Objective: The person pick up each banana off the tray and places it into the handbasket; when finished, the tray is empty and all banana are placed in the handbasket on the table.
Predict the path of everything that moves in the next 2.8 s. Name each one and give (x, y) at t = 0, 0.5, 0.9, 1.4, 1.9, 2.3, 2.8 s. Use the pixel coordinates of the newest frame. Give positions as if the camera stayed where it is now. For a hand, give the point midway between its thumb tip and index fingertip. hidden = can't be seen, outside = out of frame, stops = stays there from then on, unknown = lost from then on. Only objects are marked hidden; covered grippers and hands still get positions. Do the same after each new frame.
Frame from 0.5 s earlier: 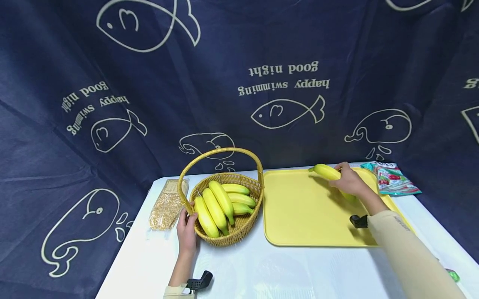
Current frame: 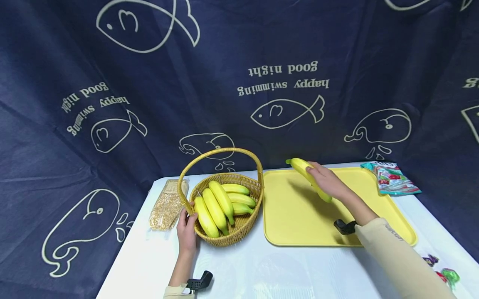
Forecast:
yellow banana: (312, 177) (286, 187) (265, 190) (258, 194) (250, 187) (238, 188) (236, 202)
right hand: (307, 165) (282, 178) (263, 184) (250, 180) (244, 173) (234, 174) (232, 183)

